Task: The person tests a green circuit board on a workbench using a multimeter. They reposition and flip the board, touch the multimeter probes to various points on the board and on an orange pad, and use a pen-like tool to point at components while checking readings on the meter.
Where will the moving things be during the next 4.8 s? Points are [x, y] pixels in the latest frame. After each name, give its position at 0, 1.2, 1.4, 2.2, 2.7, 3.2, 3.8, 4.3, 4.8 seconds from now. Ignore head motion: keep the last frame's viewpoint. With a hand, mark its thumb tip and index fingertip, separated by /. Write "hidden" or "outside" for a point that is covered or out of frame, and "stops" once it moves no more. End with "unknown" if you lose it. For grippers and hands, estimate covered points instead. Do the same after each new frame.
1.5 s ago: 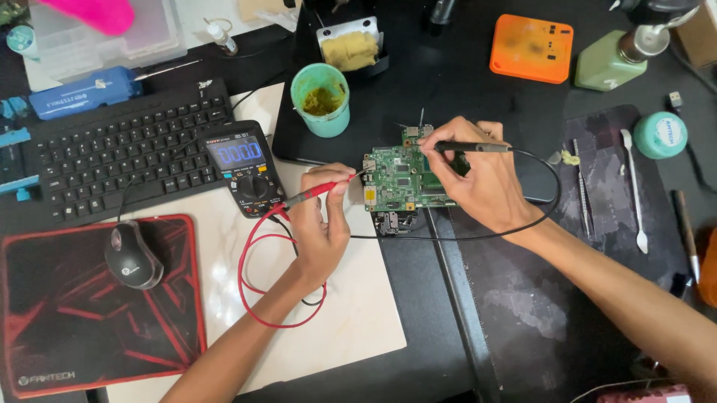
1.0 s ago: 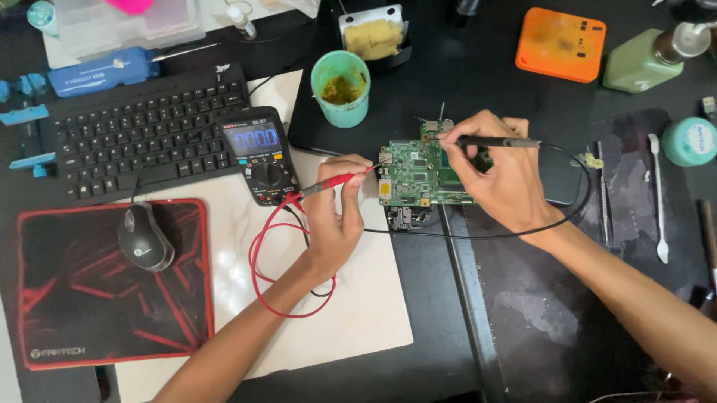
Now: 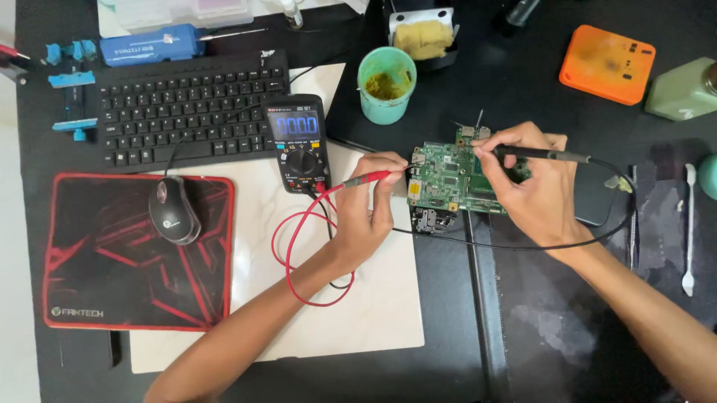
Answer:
green circuit board: [470, 179] [464, 179] [425, 190] [415, 202] stops
red multimeter probe: [365, 179] [333, 172] [318, 183] [300, 232] [305, 232] [302, 231] [300, 232] [299, 231] [291, 247]
black multimeter probe: [532, 153] [593, 146] [546, 149] [463, 236] [466, 181] [457, 188] [455, 193] [496, 205] [485, 214]
left hand: [392, 173]/[395, 169] [358, 172]/[363, 169] [341, 184]/[347, 180] [323, 224]/[324, 216] [330, 223]/[333, 215] [327, 221]/[329, 216] [326, 221]/[328, 215] [322, 221]/[324, 214] [309, 228]/[320, 221]
right hand: [479, 153]/[490, 151] [531, 146]/[547, 138] [491, 153]/[505, 142] [413, 218]/[417, 212] [422, 179]/[428, 170] [415, 187]/[422, 178] [414, 188]/[420, 183] [439, 199]/[454, 188] [450, 230]/[471, 206]

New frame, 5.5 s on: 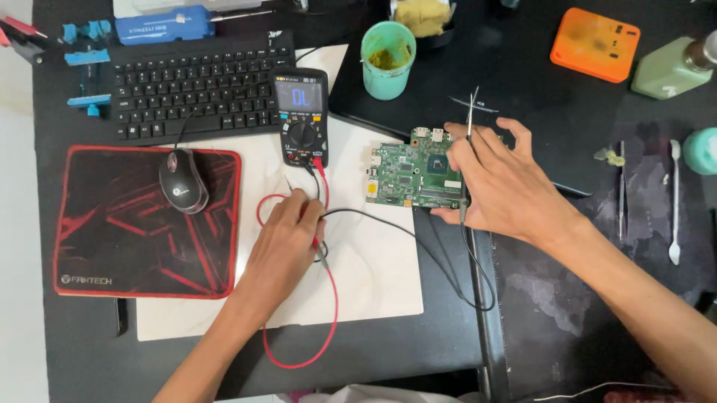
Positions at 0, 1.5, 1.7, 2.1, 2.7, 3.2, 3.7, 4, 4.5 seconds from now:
green circuit board: [431, 172] [403, 182] [397, 170] [328, 202] [358, 195] stops
black digital multimeter: [301, 116] [278, 109] [229, 146] [219, 182] [229, 173] [245, 171] [254, 172] [261, 189] [261, 189]
red multimeter probe: [314, 238] [252, 119] [196, 159] [192, 191] [205, 178] [221, 177] [228, 178] [205, 187] [313, 220]
black multimeter probe: [466, 168] [441, 171] [440, 163] [360, 190] [442, 183] [458, 180] [472, 173] [469, 177] [470, 208]
left hand: [324, 225]/[319, 211] [313, 93]/[268, 59] [270, 128]/[216, 100] [252, 163]/[203, 138] [259, 154]/[221, 134] [274, 155]/[238, 137] [280, 160]/[242, 139] [238, 159]/[202, 147] [338, 197]/[351, 161]
right hand: [439, 214]/[459, 164] [408, 228]/[434, 170] [403, 220]/[430, 155] [346, 237]/[338, 165] [414, 182]/[412, 174] [436, 169]/[443, 153] [445, 166]/[440, 156] [444, 168]/[438, 154] [449, 187]/[442, 168]

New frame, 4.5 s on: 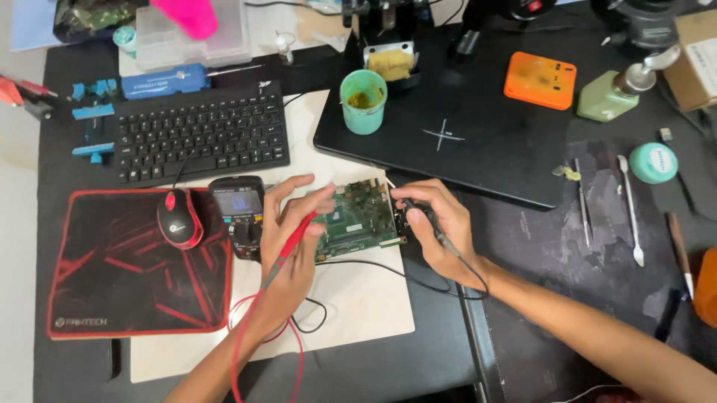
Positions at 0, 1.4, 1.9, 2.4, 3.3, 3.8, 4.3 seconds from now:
red multimeter probe: [295, 238] [316, 222] [307, 211] [298, 221] [304, 234] stops
black multimeter probe: [428, 224] [405, 248] [438, 219] [435, 193] [422, 199] [418, 204] [415, 206]
left hand: [315, 217]/[324, 189] [343, 213]/[348, 202] [330, 202]/[332, 193] [314, 213]/[314, 206] [320, 224]/[315, 218] stops
right hand: [409, 208]/[401, 193] [386, 240]/[380, 222] [405, 215]/[401, 204] [396, 194]/[401, 187] [385, 209]/[393, 198] [385, 213]/[389, 202] [384, 213]/[386, 204]

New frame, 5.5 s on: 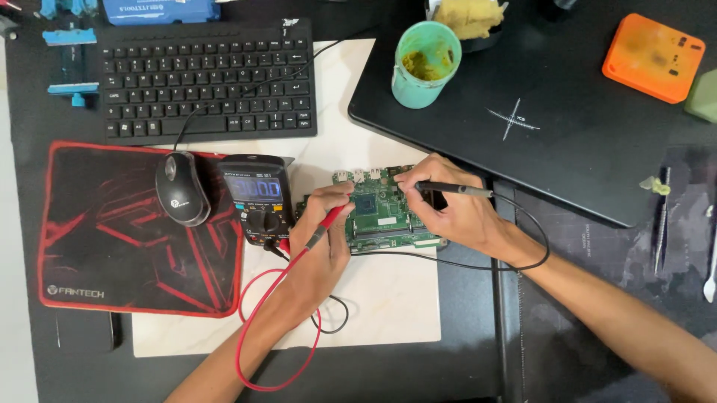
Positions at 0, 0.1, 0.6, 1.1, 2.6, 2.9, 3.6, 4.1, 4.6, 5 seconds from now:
black multimeter probe: [444, 187] [442, 192] [440, 202] [445, 191] [457, 195] [453, 196] [473, 172] [464, 172] stops
right hand: [406, 191]/[411, 182] [405, 192]/[410, 184] [399, 198]/[403, 193] [406, 194]/[410, 187] [414, 197]/[420, 189] [414, 195]/[420, 187] [425, 175]/[430, 169] stops

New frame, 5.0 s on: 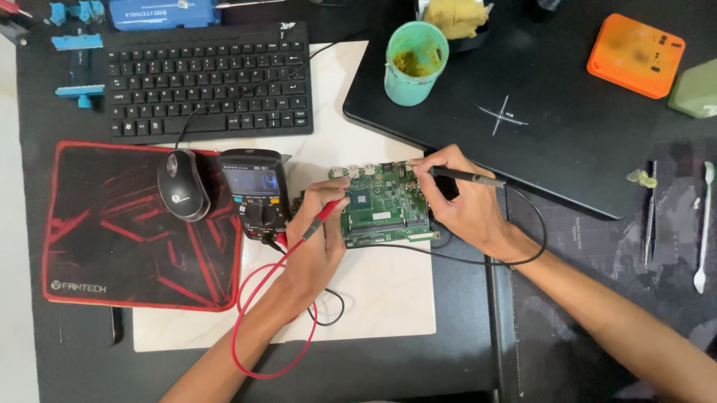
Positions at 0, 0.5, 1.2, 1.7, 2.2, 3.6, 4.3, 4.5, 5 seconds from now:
red multimeter probe: [324, 214] [315, 217] [375, 182] [375, 182] [376, 183] [376, 182] [360, 207] [363, 208] [411, 270]
black multimeter probe: [457, 175] [478, 166] [496, 188] [496, 189] [494, 190] [489, 192] [489, 186] [482, 190] [430, 260]
left hand: [342, 203]/[336, 195] [339, 204]/[334, 198] [400, 183]/[399, 177] [397, 184]/[396, 177] [398, 184]/[397, 176] [398, 184]/[397, 177] [384, 201]/[381, 194] [384, 203]/[384, 196] [416, 256]/[443, 238]
right hand: [421, 171]/[426, 166] [427, 170]/[433, 163] [447, 190]/[451, 181] [448, 189]/[454, 181] [448, 189]/[453, 183] [445, 189]/[451, 182] [440, 188]/[447, 182] [435, 191]/[441, 185] [427, 224]/[421, 199]

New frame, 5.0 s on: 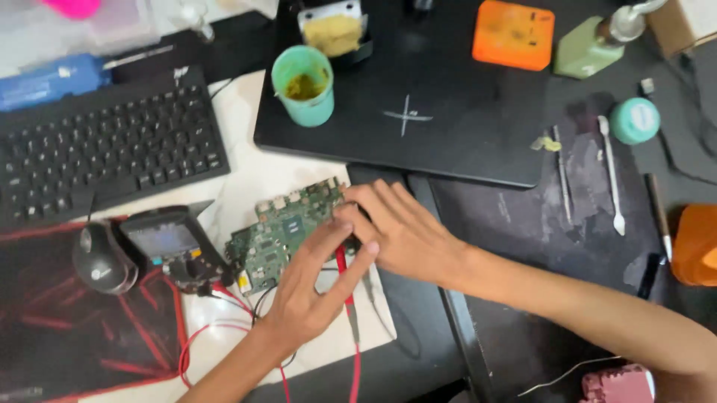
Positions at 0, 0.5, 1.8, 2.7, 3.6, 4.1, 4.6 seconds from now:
red multimeter probe: [345, 282] [319, 316] [346, 299] [282, 286] [283, 285] [277, 285] [276, 286]
black multimeter probe: [363, 269] [331, 285] [381, 277] [408, 228] stops
left hand: [351, 268]/[366, 246] [328, 294]/[345, 279] [345, 311]/[353, 291] [310, 276]/[294, 269] [309, 274]/[297, 266] [305, 272]/[293, 265] [306, 274]/[292, 266]
right hand: [360, 235]/[346, 213] [479, 103]/[512, 13] [366, 265]/[360, 251] [380, 232]/[379, 231] [379, 235]/[376, 233] stops

